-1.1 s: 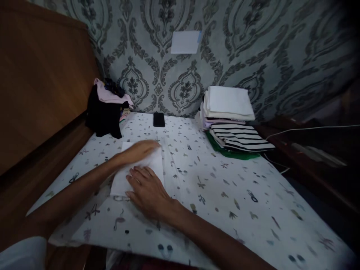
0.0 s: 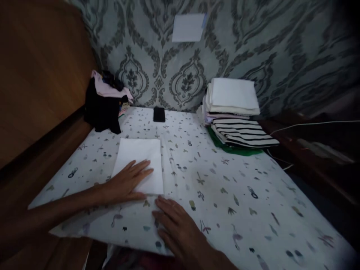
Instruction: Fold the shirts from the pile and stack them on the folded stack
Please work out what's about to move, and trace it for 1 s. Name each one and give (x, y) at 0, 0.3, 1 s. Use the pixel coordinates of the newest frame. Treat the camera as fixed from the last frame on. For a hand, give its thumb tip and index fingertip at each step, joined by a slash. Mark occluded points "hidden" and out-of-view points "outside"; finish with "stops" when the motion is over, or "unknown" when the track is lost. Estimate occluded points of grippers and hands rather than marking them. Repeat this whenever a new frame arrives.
left hand: (143, 195)/(152, 170) (130, 186)/(127, 190) (142, 144)/(143, 140)
right hand: (162, 227)/(152, 214) (160, 186)/(163, 180) (145, 181)/(145, 177)

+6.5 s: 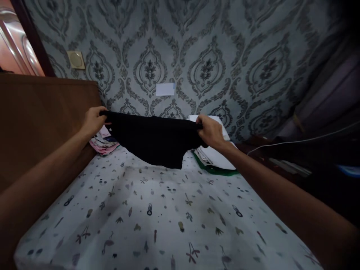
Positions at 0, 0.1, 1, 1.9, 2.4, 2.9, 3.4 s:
black shirt: (155, 138) (153, 133) (150, 195) (152, 179) (148, 176) (147, 175) (148, 181)
right hand: (201, 128)/(196, 124) (203, 127)/(197, 123) (172, 170)/(175, 166) (185, 161)/(188, 156) (185, 197)/(187, 185) (185, 206)/(181, 211) (196, 205)/(199, 199)

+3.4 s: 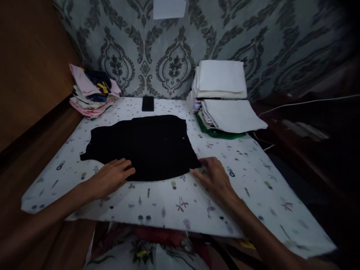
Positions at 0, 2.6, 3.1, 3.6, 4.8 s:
black shirt: (142, 147) (142, 148) (140, 142) (145, 135) (147, 138)
left hand: (126, 175)/(133, 174) (138, 186)/(141, 176) (125, 161)/(129, 159) (131, 135)/(128, 137) (138, 123)/(135, 118)
right hand: (192, 168)/(196, 162) (194, 170)/(188, 155) (192, 164)/(188, 161) (192, 135)/(193, 139) (174, 122)/(174, 116)

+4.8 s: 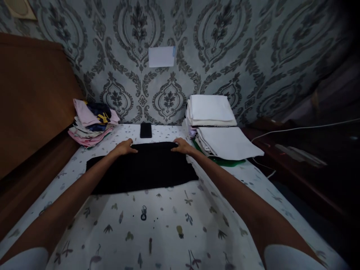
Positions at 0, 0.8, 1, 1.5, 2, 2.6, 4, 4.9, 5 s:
black shirt: (145, 167) (145, 165) (145, 170) (146, 169) (142, 170) (136, 172) (145, 170) (159, 168) (159, 168)
left hand: (136, 151)/(133, 146) (135, 142)/(136, 140) (132, 155)/(136, 153) (139, 162)/(141, 156) (115, 165)/(112, 155) (81, 189)/(78, 187) (111, 146)/(109, 144) (144, 177)/(149, 166) (144, 177)/(149, 166)
right hand: (172, 150)/(171, 143) (173, 145)/(173, 143) (181, 152)/(176, 150) (184, 152)/(177, 152) (146, 165)/(147, 155) (139, 171)/(136, 163) (107, 170)/(111, 170) (135, 167)/(135, 156) (132, 165)/(137, 156)

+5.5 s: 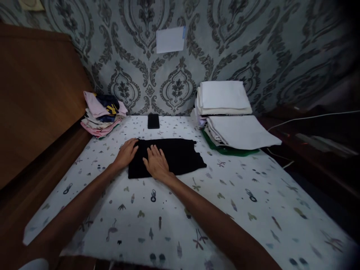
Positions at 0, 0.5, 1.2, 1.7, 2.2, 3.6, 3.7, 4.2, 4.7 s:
black shirt: (166, 157) (167, 157) (167, 156) (179, 154) (185, 152) (183, 154) (177, 158) (199, 152) (245, 128)
left hand: (136, 145)/(138, 140) (141, 141)/(141, 141) (145, 148)/(141, 144) (177, 146)/(177, 138) (195, 149)/(192, 140) (177, 159)/(173, 152) (168, 157)/(165, 151) (184, 147)/(173, 135) (229, 121)/(222, 114)
right hand: (144, 158)/(148, 148) (144, 149)/(144, 141) (148, 141)/(147, 137) unknown

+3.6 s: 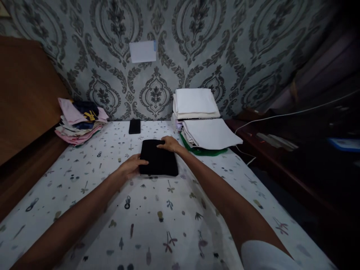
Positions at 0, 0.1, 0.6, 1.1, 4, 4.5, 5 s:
black shirt: (159, 157) (153, 162) (167, 154) (212, 131) (205, 130) stops
navy and yellow jersey: (87, 112) (87, 112) (87, 112) (87, 112) (127, 179) stops
light pink shirt: (71, 113) (71, 113) (71, 113) (71, 113) (78, 105) (87, 101) (94, 98)
bunch of white and pink clothes: (76, 133) (76, 133) (76, 133) (76, 133) (76, 133) (76, 133) (79, 115)
left hand: (150, 163)/(149, 156) (142, 161)/(141, 155) (153, 150)/(147, 139) (199, 125)/(193, 118) (59, 95)/(58, 94) unknown
right hand: (156, 147)/(160, 143) (157, 150)/(161, 146) (184, 145)/(187, 142) (227, 131)/(232, 127) (129, 183)/(134, 183) stops

